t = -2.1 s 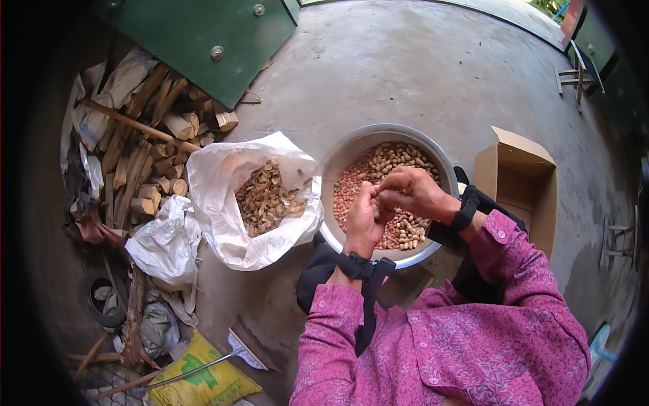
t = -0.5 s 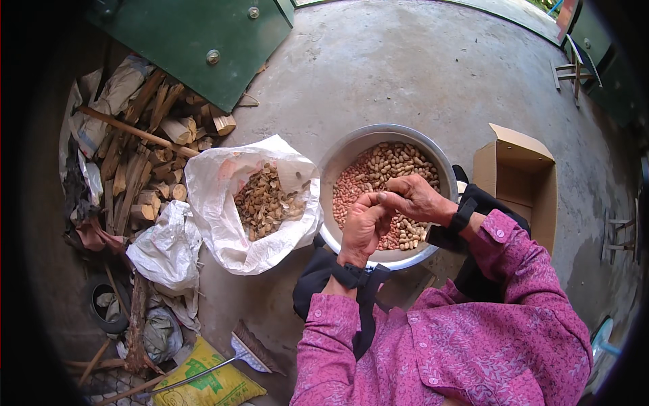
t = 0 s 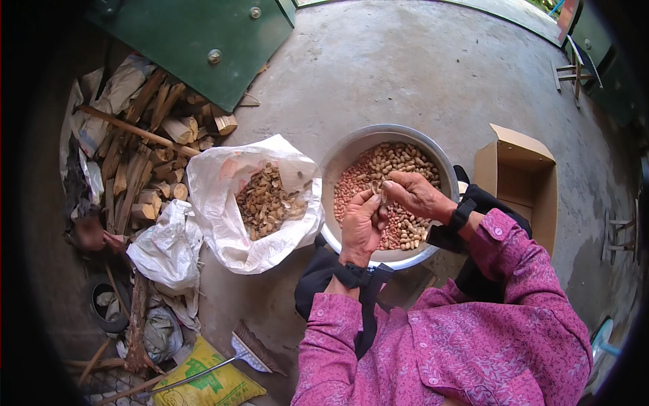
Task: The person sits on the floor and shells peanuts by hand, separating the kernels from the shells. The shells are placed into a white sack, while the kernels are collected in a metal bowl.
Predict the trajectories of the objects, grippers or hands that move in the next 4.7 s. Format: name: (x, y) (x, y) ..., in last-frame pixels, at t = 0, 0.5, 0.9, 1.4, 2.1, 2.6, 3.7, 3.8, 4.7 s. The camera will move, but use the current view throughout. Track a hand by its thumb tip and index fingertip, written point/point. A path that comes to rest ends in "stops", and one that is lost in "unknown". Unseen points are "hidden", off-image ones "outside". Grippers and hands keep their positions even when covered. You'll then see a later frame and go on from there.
peanut pod: hidden hidden hidden hidden hidden hidden (369, 216) (368, 214) (373, 198)
left hand: (375, 194)/(378, 189) (369, 194)/(371, 193) (366, 193)/(370, 195) (363, 194)/(367, 198) (365, 195)/(367, 198) (368, 196)/(373, 198) (359, 195)/(371, 196) (352, 193)/(370, 195) (379, 202)/(381, 195)
right hand: (389, 186)/(391, 193) (387, 193)/(393, 191) (383, 200)/(392, 195) (383, 194)/(395, 196) (381, 180)/(391, 198) (379, 178)/(378, 187) (387, 162)/(385, 171) (386, 169)/(381, 175) (377, 195)/(384, 194)

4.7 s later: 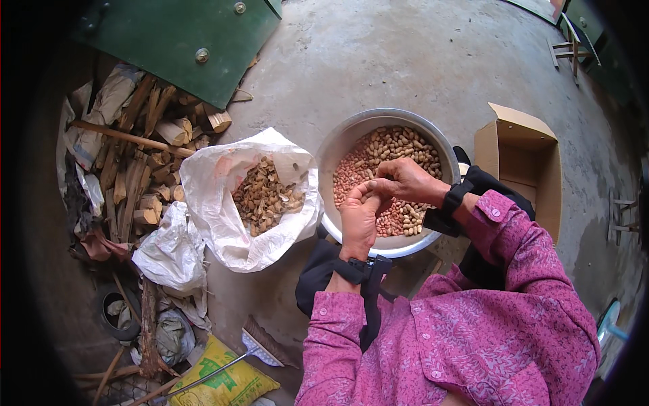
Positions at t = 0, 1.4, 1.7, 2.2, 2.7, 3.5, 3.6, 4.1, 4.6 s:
peanut pod: (371, 186) (375, 197) (376, 198) (378, 190) (377, 186) hidden hidden hidden hidden
left hand: (377, 190)/(379, 182) (383, 198)/(383, 196) (381, 200)/(382, 200) (380, 194)/(381, 191) (375, 193)/(379, 192) (362, 188)/(364, 188) (361, 188)/(363, 188) (384, 195)/(380, 189) (357, 189)/(360, 187)
right hand: (375, 182)/(383, 181) (382, 194)/(397, 197) (381, 195)/(394, 200) (379, 183)/(384, 185) (379, 180)/(387, 185) (379, 174)/(387, 179) (379, 174)/(388, 179) (377, 185)/(384, 193) (376, 170)/(374, 177)

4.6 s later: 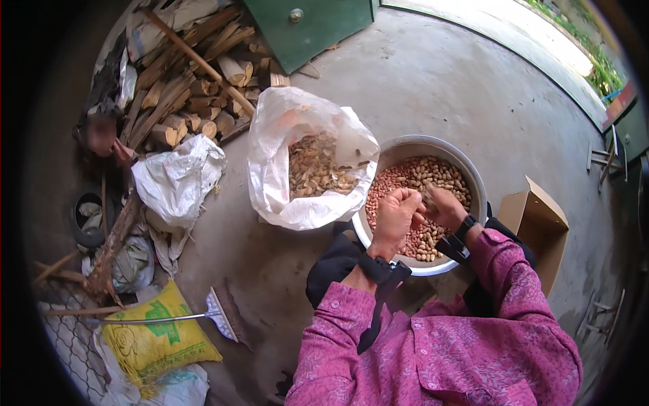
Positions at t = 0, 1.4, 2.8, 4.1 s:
left hand: (418, 194)/(419, 194) (379, 194)/(386, 197) (380, 200)/(387, 202) (386, 201)/(392, 204)
right hand: (424, 189)/(419, 194) (414, 249)/(414, 244) (407, 244)/(410, 243) (415, 230)/(417, 232)

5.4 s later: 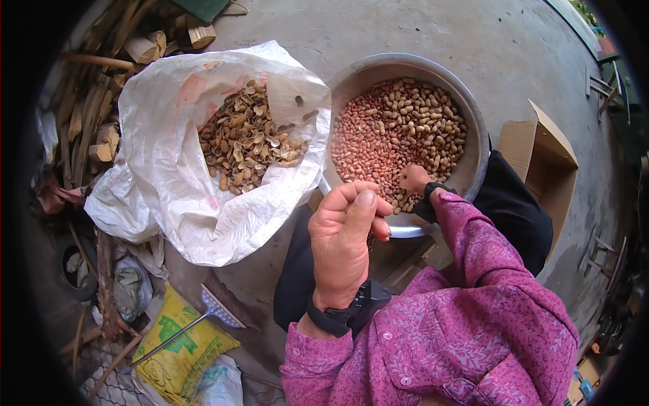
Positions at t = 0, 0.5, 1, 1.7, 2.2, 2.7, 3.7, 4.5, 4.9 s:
handful of unshelled peanuts: hidden hidden hidden (409, 151) hidden hidden (399, 178) hidden hidden
right hand: (403, 182)/(405, 180) (402, 176)/(402, 177) (394, 174)/(395, 170) (413, 142)/(407, 148) (382, 194)/(387, 199) (382, 207)/(384, 208) (393, 172)/(389, 177) (389, 195)/(386, 196) (383, 202)/(390, 203)

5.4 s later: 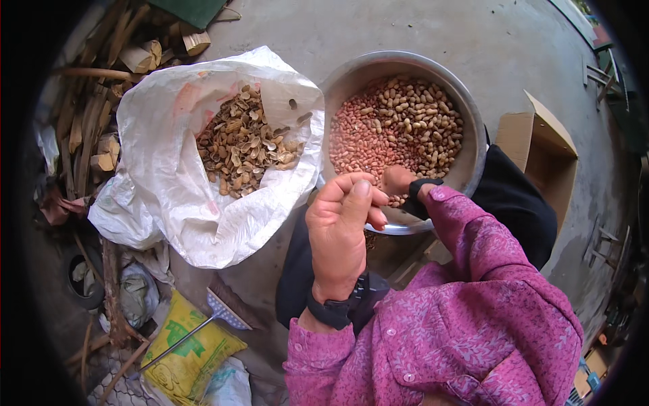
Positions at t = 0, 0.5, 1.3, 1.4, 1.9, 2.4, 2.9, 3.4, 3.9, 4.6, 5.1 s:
handful of unshelled peanuts: hidden (453, 135) hidden hidden hidden hidden hidden (463, 155) (451, 148) (455, 155) (456, 157)
peanut pod: hidden hidden (442, 124) (450, 125) (451, 130) (451, 146) (442, 141) hidden hidden hidden hidden
left hand: (366, 181)/(375, 177) (384, 137)/(390, 136) (435, 122)/(435, 121) (442, 123)/(441, 121) (450, 135)/(444, 123) (451, 149)/(447, 141) (439, 141)/(436, 134) (319, 116)/(309, 113) (430, 149)/(433, 128) (424, 137)/(428, 124) (426, 147)/(427, 129)
right hand: (387, 187)/(390, 188) (428, 112)/(421, 110) (463, 131)/(449, 125) (469, 131)/(455, 126) (469, 136)/(457, 133) (465, 152)/(456, 145) (455, 146)/(446, 139) (455, 113)/(438, 129) (459, 105)/(420, 126) (452, 124)/(431, 138) (453, 121)/(437, 138)

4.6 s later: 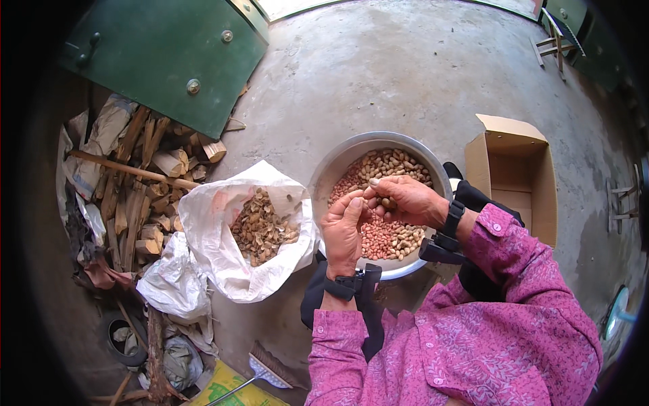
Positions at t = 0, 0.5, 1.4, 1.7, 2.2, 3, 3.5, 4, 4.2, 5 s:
handful of unshelled peanuts: (386, 204) (386, 205) (386, 212) (386, 212) (386, 212) (386, 212) (384, 218) (385, 214) (383, 213) (379, 219)
left hand: (356, 200)/(359, 191) (360, 206)/(358, 195) (357, 207)/(355, 196) (361, 207)/(360, 197) (365, 211)/(362, 200) (369, 213)/(368, 209) (369, 212)/(370, 215) (367, 207)/(370, 203) (328, 207)/(333, 208) (369, 217)/(367, 208)
right hand: (374, 185)/(367, 199) (374, 183)/(370, 197) (371, 195)/(368, 199) (372, 194)/(369, 201) (372, 194)/(370, 202) (370, 193)/(371, 208) (367, 197)/(368, 216) (369, 194)/(370, 209) (369, 189)/(367, 208) (365, 194)/(370, 216)

